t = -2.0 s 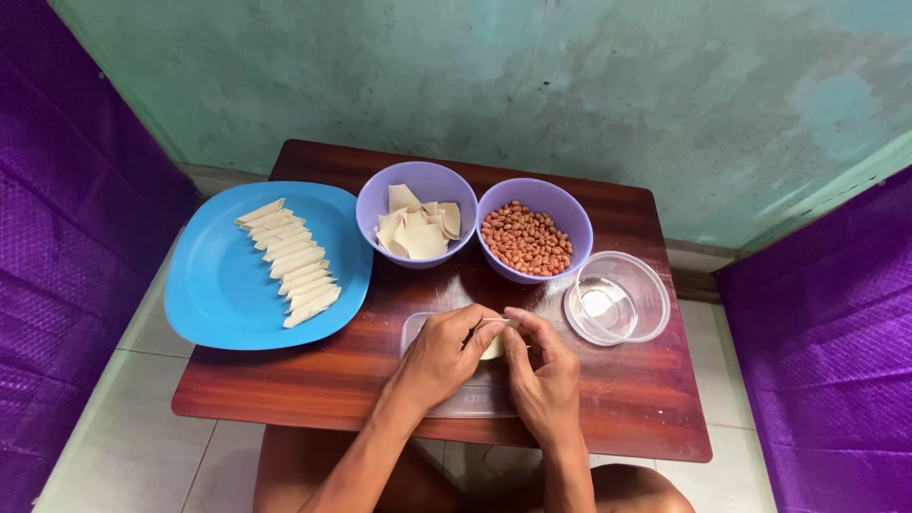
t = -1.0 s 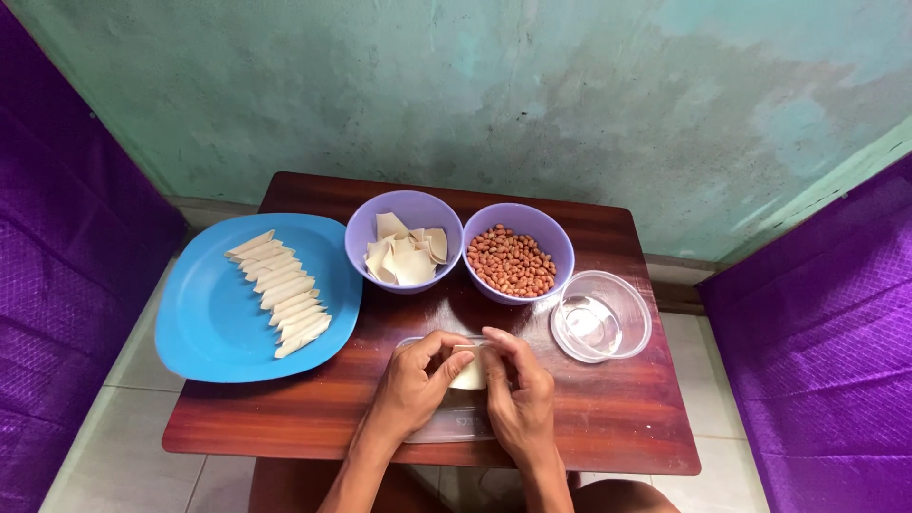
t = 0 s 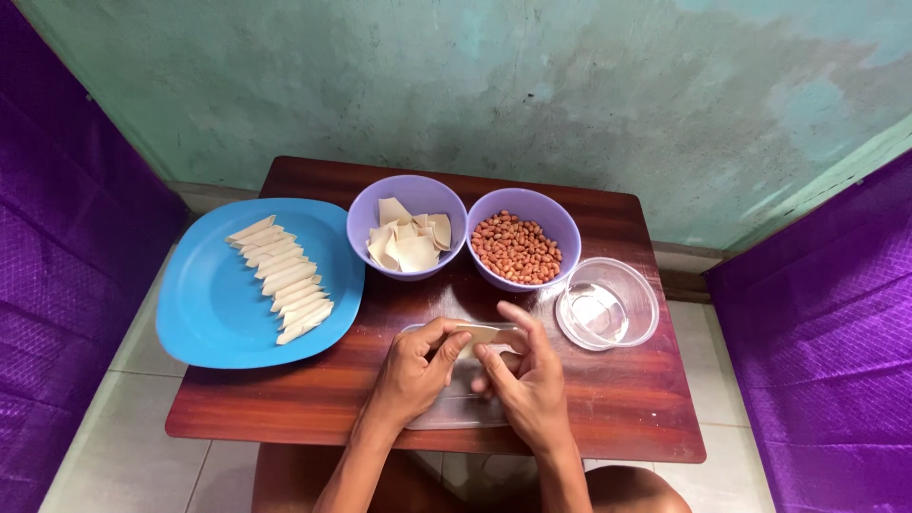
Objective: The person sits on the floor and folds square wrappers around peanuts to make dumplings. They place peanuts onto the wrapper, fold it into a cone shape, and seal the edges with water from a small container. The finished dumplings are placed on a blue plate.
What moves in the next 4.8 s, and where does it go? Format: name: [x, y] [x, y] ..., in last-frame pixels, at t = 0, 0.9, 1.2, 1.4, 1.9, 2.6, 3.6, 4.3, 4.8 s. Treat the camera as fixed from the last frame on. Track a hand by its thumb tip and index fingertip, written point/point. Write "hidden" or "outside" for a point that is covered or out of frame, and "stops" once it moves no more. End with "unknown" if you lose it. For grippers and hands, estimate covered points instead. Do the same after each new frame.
square cream dough wrapper: [477, 341] [466, 352] [468, 353] [475, 352] [457, 364] [476, 347] [466, 356] [465, 363] [469, 367]
left hand: [467, 337]/[474, 344] [458, 318]/[475, 300] [485, 350]/[479, 313] [479, 334]/[483, 337] [454, 321]/[448, 357] [460, 344]/[469, 304] [466, 392]/[457, 333] [473, 384]/[459, 346] [472, 340]/[463, 310]
right hand: [479, 350]/[499, 307] [487, 348]/[522, 303] [494, 338]/[513, 306] [496, 338]/[518, 307] [495, 340]/[511, 304] [501, 346]/[527, 302] [481, 367]/[490, 326] [484, 353]/[485, 309] [515, 333]/[514, 295]

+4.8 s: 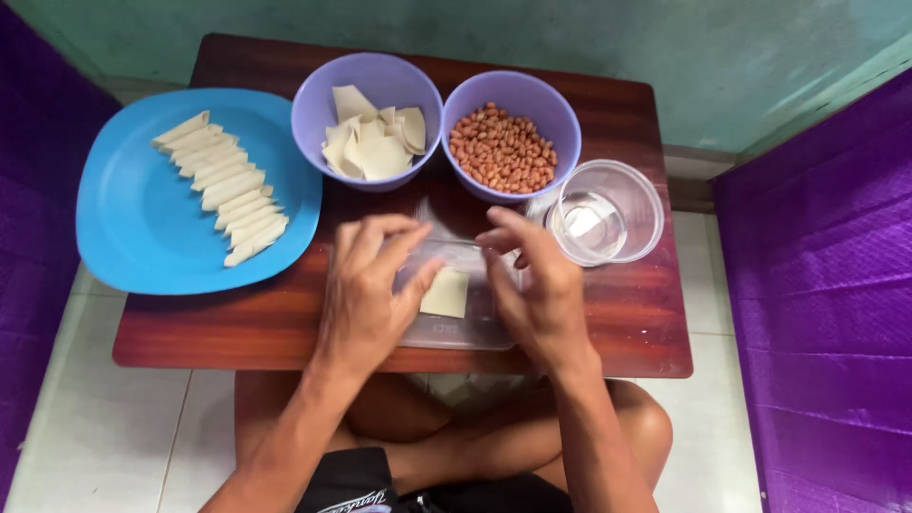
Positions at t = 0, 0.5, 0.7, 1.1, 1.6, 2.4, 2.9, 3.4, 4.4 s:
square cream dough wrapper: [445, 292] [445, 292] [445, 292] [445, 292] [446, 283] stops
reddish-brown peanut: hidden hidden hidden [503, 155] [461, 303] hidden hidden hidden hidden
left hand: [441, 264]/[431, 230] [462, 136]/[482, 102] [462, 140]/[479, 107] [464, 163]/[469, 131] [455, 325]/[455, 300] [451, 304]/[447, 301] [442, 303]/[440, 301] [441, 308]/[439, 303] [442, 314]/[444, 308]
right hand: [491, 255]/[490, 211] [503, 163]/[494, 116] [501, 165]/[490, 114] [505, 160]/[523, 98] [472, 308]/[474, 252] [458, 313]/[452, 262] [455, 304]/[453, 258] [451, 301]/[446, 254] [458, 303]/[453, 247]

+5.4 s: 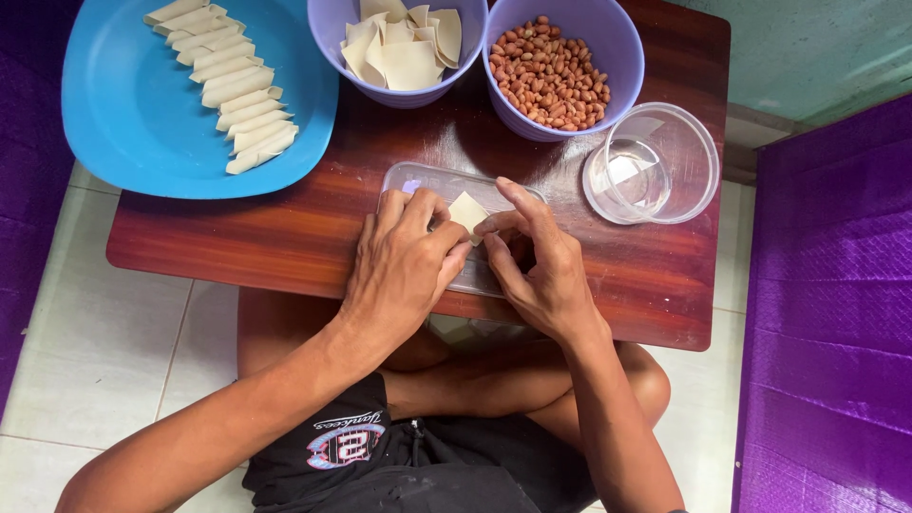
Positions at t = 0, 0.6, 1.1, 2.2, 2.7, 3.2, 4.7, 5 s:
left hand: [464, 247]/[458, 246] [463, 239]/[457, 243] [454, 246]/[457, 243] [458, 233]/[454, 232] [458, 233]/[459, 223] [461, 226]/[457, 219] [462, 207]/[462, 200] [449, 202]/[449, 179]
right hand: [492, 239]/[500, 179] [477, 247]/[481, 191] [475, 241]/[479, 187] [472, 235]/[480, 180] [473, 231]/[480, 171] [472, 229]/[473, 174] [478, 210]/[480, 154] [474, 208]/[481, 151]

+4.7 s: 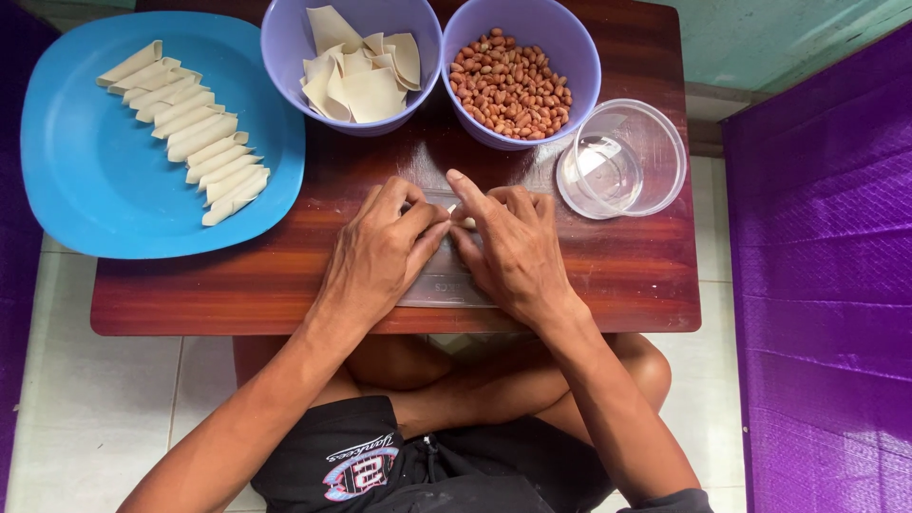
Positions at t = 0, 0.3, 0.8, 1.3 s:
left hand: [442, 225]/[442, 218] [429, 223]/[426, 200] [449, 246]/[463, 238] [451, 232]/[466, 249]
right hand: [459, 226]/[453, 173] [455, 224]/[453, 170] [458, 227]/[485, 178] [487, 248]/[526, 206]

